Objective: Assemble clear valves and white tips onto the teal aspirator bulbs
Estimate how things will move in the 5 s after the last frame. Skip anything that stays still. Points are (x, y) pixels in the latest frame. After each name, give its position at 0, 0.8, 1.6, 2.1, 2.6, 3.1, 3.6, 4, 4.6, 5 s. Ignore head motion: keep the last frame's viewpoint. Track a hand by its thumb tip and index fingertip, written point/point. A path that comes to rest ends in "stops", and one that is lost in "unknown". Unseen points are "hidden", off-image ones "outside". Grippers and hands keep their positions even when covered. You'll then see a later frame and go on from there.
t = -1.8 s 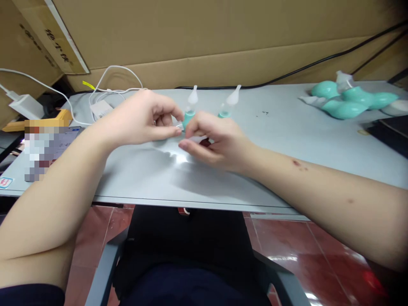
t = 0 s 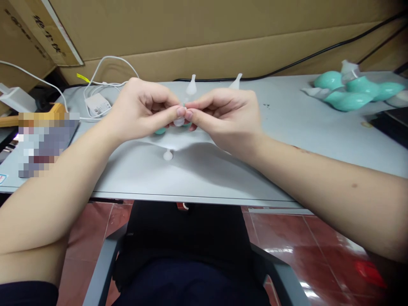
clear plastic valve: (179, 119) (178, 121) (178, 120) (181, 124) (184, 119) (181, 116) (179, 116) (162, 103) (164, 137) (155, 137)
left hand: (201, 115)/(179, 122) (189, 113)/(176, 121) (201, 112)/(177, 120) (203, 116)/(179, 125) (208, 107)/(176, 114) (208, 108)/(178, 114) (204, 106)/(177, 112) (185, 79)/(157, 100) (158, 141)/(155, 144) (155, 143)/(154, 135)
right hand: (171, 109)/(183, 114) (172, 117)/(188, 118) (174, 108)/(185, 114) (185, 112)/(189, 116) (182, 103)/(192, 109) (174, 106)/(184, 112) (171, 104)/(189, 112) (179, 128)/(186, 130) (176, 139)/(174, 144) (178, 133)/(173, 141)

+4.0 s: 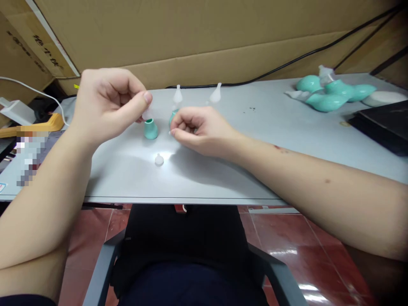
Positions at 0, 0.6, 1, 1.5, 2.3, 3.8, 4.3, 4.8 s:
clear plastic valve: (147, 113) (154, 142) (146, 142) (152, 145) stops
left hand: (166, 92)/(145, 109) (150, 146)/(147, 149) (148, 148)/(146, 140) (145, 161)/(141, 135) (170, 171)/(158, 173) (169, 170)/(166, 169) (171, 170)/(164, 166) (165, 166)/(164, 156)
right hand: (169, 133)/(175, 135) (169, 143)/(167, 147) (170, 138)/(166, 145) (170, 156)/(167, 152) (166, 167)/(160, 158) (159, 175)/(165, 164) (157, 166)/(156, 161) (164, 159)/(164, 160)

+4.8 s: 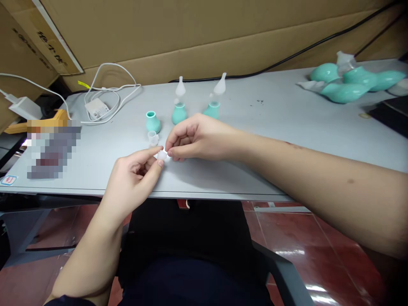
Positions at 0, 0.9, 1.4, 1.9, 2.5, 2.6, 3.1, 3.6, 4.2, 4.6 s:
white nozzle tip: (162, 156) (151, 152) (146, 152) (153, 154) stops
teal aspirator bulb: (179, 114) (179, 114) (179, 114) (179, 114) (193, 96) (181, 96) (183, 98) (195, 112) (192, 96) (195, 117)
clear plastic valve: (180, 100) (180, 100) (180, 100) (180, 100) (188, 89) (189, 92) (202, 91) (212, 82) (229, 66) (222, 75)
white nozzle tip: (180, 88) (180, 88) (180, 88) (180, 88) (191, 78) (198, 87) (222, 89) (238, 91) (272, 59) (257, 72)
left hand: (167, 161)/(167, 151) (154, 154)/(156, 154) (149, 154)/(149, 150) (168, 104)/(167, 79) (181, 106)/(179, 101) (183, 108)/(179, 100) (189, 106)/(190, 97) (192, 125)/(178, 115) (204, 102)/(195, 94) (190, 119)/(198, 106)
right hand: (167, 154)/(167, 155) (170, 148)/(168, 157) (171, 144)/(169, 151) (195, 84)/(190, 92) (183, 102)/(183, 77) (180, 103)/(191, 89) (184, 93)/(206, 100) (186, 96)/(213, 113) (221, 40)/(237, 75) (211, 73)/(229, 86)

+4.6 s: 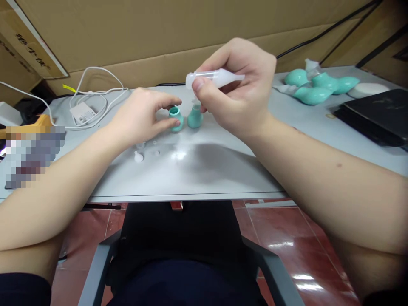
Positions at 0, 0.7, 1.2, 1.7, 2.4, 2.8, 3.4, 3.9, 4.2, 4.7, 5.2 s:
clear plastic valve: (196, 81) (178, 108) (179, 105) (177, 96) (172, 81) (167, 83) (173, 101) (177, 91) (184, 97) (189, 109) (190, 113)
white nozzle tip: (226, 78) (200, 104) (200, 105) (200, 100) (202, 101) (185, 156) stops
left hand: (175, 121)/(182, 108) (177, 129)/(173, 124) (179, 115)/(176, 118) (184, 108)/(184, 111) (174, 84)/(177, 93) (166, 88)/(183, 76) (172, 103)/(174, 107) (200, 105)/(172, 98) (205, 93)/(175, 99) (204, 109)/(184, 112) (219, 109)/(183, 113)
right hand: (188, 79)/(206, 90) (176, 107)/(183, 112) (170, 100)/(189, 112) (161, 92)/(198, 112) (174, 92)/(195, 105) (170, 167)/(184, 158) (178, 168)/(178, 173) (182, 124)/(193, 125) (180, 100)/(174, 100) (181, 104)/(190, 110) (179, 105)/(192, 112)

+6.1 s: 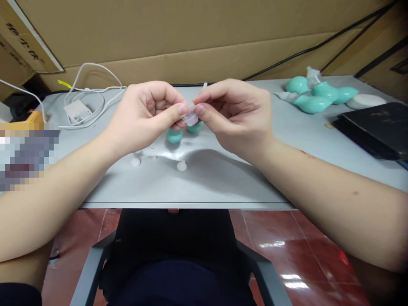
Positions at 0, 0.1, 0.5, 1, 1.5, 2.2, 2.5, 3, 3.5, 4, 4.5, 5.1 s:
clear plastic valve: (191, 116) (192, 118) (191, 119) (192, 123) (192, 118) (190, 124) (190, 123) (191, 121) (189, 127) (190, 122) (188, 127) (189, 120)
left hand: (224, 104)/(184, 112) (223, 104)/(183, 113) (221, 106)/(183, 113) (221, 110)/(183, 116) (213, 102)/(185, 115) (207, 109)/(190, 122) (211, 108)/(190, 122) (199, 101)/(186, 120) (211, 111)/(184, 125) (203, 100)/(186, 122) (207, 113)/(186, 126) (193, 104)/(183, 121)
right hand: (183, 107)/(193, 114) (184, 108)/(195, 114) (180, 110)/(197, 115) (186, 113)/(196, 116) (195, 111)/(190, 108) (183, 128)/(194, 118) (187, 125)/(192, 116) (183, 120)/(192, 114) (182, 130)/(195, 122) (189, 115)/(193, 118) (183, 125)/(192, 123) (185, 112)/(190, 119)

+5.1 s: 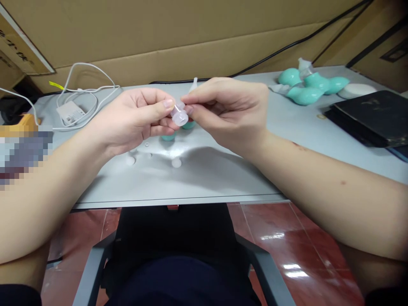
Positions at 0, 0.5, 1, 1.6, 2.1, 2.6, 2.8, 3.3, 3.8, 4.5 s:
clear plastic valve: (180, 116) (176, 122) (178, 123) (180, 125) (176, 120) (176, 122) (174, 121) (170, 130) (167, 150) hidden
left hand: (183, 99)/(175, 117) (191, 109)/(171, 121) (194, 111)/(173, 123) (201, 116)/(173, 125) (194, 106)/(172, 122) (191, 109)/(171, 122) (182, 112)/(166, 122) (171, 130)/(167, 136) (168, 141)/(177, 145) (167, 143)/(174, 145)
right hand: (175, 108)/(181, 115) (174, 117)/(181, 117) (179, 108)/(181, 118) (180, 108)/(178, 113) (176, 110)/(181, 116) (181, 108)/(183, 117) (179, 109)/(184, 117) (188, 137)/(189, 142) (183, 144)/(184, 150) (180, 159)/(174, 164)

